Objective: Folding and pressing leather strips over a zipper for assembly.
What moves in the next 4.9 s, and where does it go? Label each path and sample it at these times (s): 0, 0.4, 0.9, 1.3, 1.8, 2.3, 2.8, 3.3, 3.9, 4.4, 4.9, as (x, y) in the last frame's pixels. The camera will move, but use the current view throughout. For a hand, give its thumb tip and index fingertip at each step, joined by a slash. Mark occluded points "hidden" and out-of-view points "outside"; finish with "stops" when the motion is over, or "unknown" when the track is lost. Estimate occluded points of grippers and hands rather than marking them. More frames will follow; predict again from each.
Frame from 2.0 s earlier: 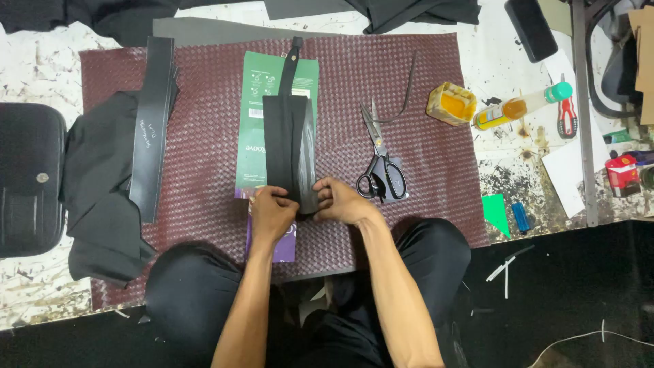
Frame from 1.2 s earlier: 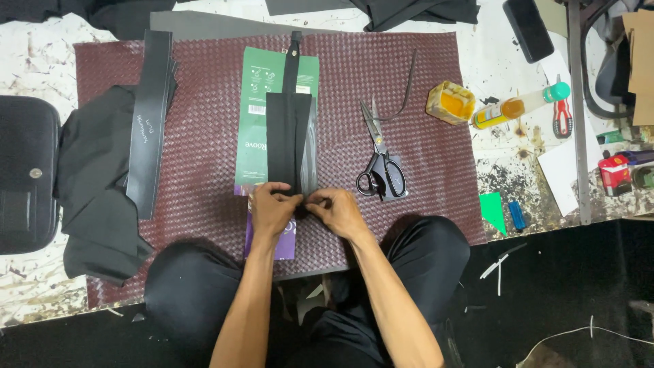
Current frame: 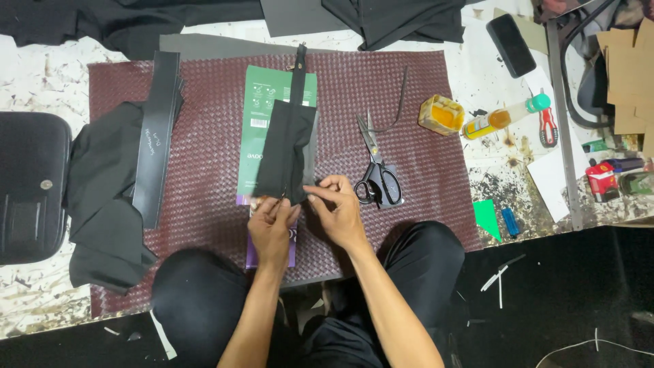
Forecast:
black leather strip panel with zipper: (288, 151) (304, 163) (310, 177) (302, 187) (308, 192) (300, 195) (298, 200) (290, 215) (299, 225) (300, 230) (304, 237)
left hand: (286, 204)/(282, 196) (309, 205)/(288, 182) (295, 196)/(280, 186) (295, 209)/(287, 207) (291, 210)/(283, 205) (281, 209)/(276, 203) (289, 206)/(281, 201) (282, 206)/(280, 200) (298, 213)/(297, 208) (304, 216)/(304, 208) (294, 207)/(290, 192)
right hand: (311, 198)/(306, 187) (309, 192)/(308, 182) (314, 194)/(311, 189) (314, 195)/(309, 198) (317, 204)/(331, 193) (304, 219)/(308, 216) (302, 220)/(305, 213) (294, 235)/(304, 211) (321, 208)/(326, 211) (321, 207)/(323, 208) (311, 225)/(331, 206)

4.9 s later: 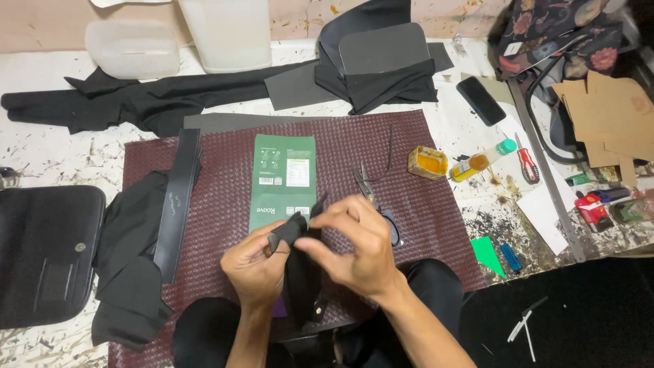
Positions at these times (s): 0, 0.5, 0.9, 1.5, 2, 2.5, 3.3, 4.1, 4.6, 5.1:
black leather strip panel with zipper: (296, 260) (292, 236) (289, 234) (294, 223) (294, 228) (298, 230) (301, 262) (317, 261) stops
left hand: (289, 239)/(285, 226) (289, 236)/(286, 225) (291, 237)/(284, 226) (295, 228)/(289, 219) (302, 233)/(292, 243) (286, 237)/(286, 230) (293, 244)/(296, 237) (295, 246)/(287, 240) (304, 238)/(293, 240) (298, 241)/(292, 240)
right hand: (298, 243)/(313, 226) (294, 241)/(298, 234) (295, 238)/(300, 236) (299, 232)/(301, 228) (293, 243)/(294, 241) (303, 243)/(314, 231) (319, 238)/(321, 238) (322, 230)/(322, 228) (320, 229)/(322, 225) (324, 234)/(318, 229)

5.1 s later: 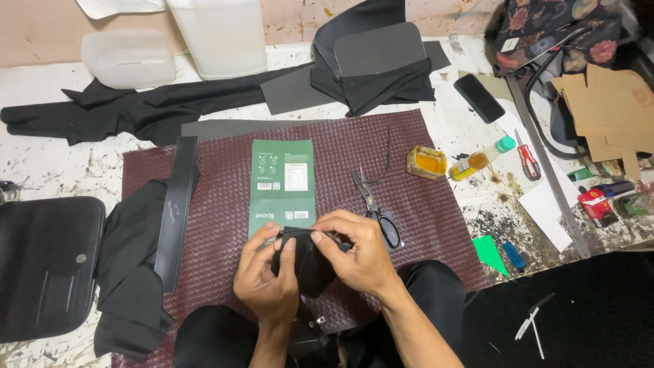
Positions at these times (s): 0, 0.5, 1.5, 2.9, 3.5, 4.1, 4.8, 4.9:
left hand: (294, 246)/(287, 245) (293, 249)/(287, 247) (296, 253)/(278, 258) (299, 252)/(271, 238) (296, 249)/(280, 243) (308, 255)/(278, 237) (299, 247)/(293, 246) (299, 247)/(292, 246)

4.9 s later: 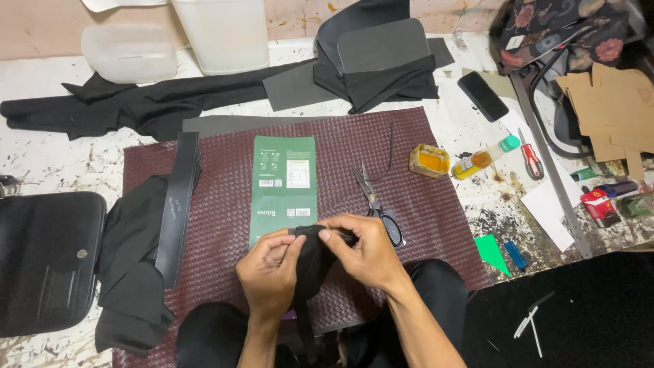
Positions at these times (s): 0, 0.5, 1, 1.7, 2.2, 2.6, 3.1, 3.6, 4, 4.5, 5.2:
black leather strip panel with zipper: (312, 261) (312, 266) (315, 266) (315, 266) (322, 259) (323, 260) (327, 253) (304, 239) (298, 228) (314, 227) (307, 232)
left hand: (302, 243)/(295, 242) (305, 247)/(298, 244) (307, 252)/(291, 242) (305, 246)/(306, 240) (313, 246)/(299, 232) (309, 246)/(298, 230) (303, 253)/(276, 233) (273, 257)/(267, 249) (327, 279)/(327, 274) (283, 257)/(279, 251) (321, 307)/(316, 286)
right hand: (325, 236)/(320, 227) (319, 250)/(314, 235) (327, 243)/(324, 233) (334, 231)/(337, 193) (322, 248)/(321, 226) (325, 248)/(323, 223) (329, 238)/(332, 223) (296, 227)/(292, 187) (328, 258)/(331, 248) (317, 263)/(319, 257) (313, 266)/(313, 269)

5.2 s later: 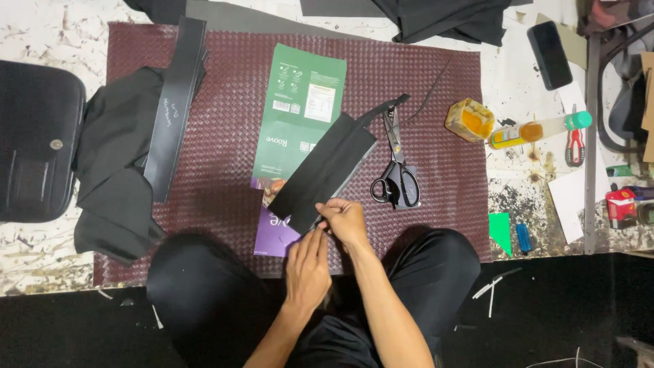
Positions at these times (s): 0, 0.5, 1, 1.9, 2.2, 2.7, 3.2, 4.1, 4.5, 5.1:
black leather strip panel with zipper: (323, 174) (313, 170) (312, 165) stops
left hand: (325, 255)/(323, 233) (327, 242)/(312, 216) (324, 240)/(304, 207) (310, 227)/(297, 206) (323, 233)/(298, 203) (332, 230)/(315, 198) (334, 219)/(315, 190) (336, 220)/(320, 198) (340, 220)/(319, 193) (341, 222)/(322, 188)
right hand: (320, 209)/(320, 213) (311, 200)/(314, 204) (299, 194)/(302, 200) (291, 192)/(300, 203) (294, 192)/(305, 202) (312, 182)/(315, 194) (322, 174)/(323, 184) (306, 177)/(317, 185) (311, 175)/(321, 185) (325, 174)/(327, 184)

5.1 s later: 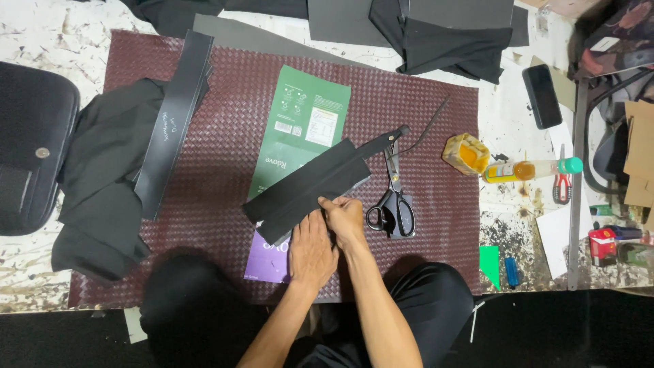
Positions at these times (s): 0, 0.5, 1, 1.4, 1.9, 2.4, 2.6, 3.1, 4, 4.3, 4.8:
left hand: (334, 247)/(318, 212) (297, 230)/(299, 209) (301, 207)/(288, 197) (308, 209)/(286, 195) (313, 212)/(324, 201) (321, 208)/(335, 192) (328, 206)/(343, 185) (296, 195)/(295, 186) (305, 212)/(297, 202) (307, 209)/(303, 205) (314, 257)/(302, 233)
right hand: (323, 200)/(324, 210) (323, 205)/(325, 212) (323, 208)/(326, 213) (322, 208)/(326, 214) (336, 198)/(336, 208) (348, 191)/(349, 202) (349, 194)/(349, 202) (314, 220)/(314, 225) (311, 233)/(315, 239) (314, 234)/(320, 241) (329, 247)/(313, 237)

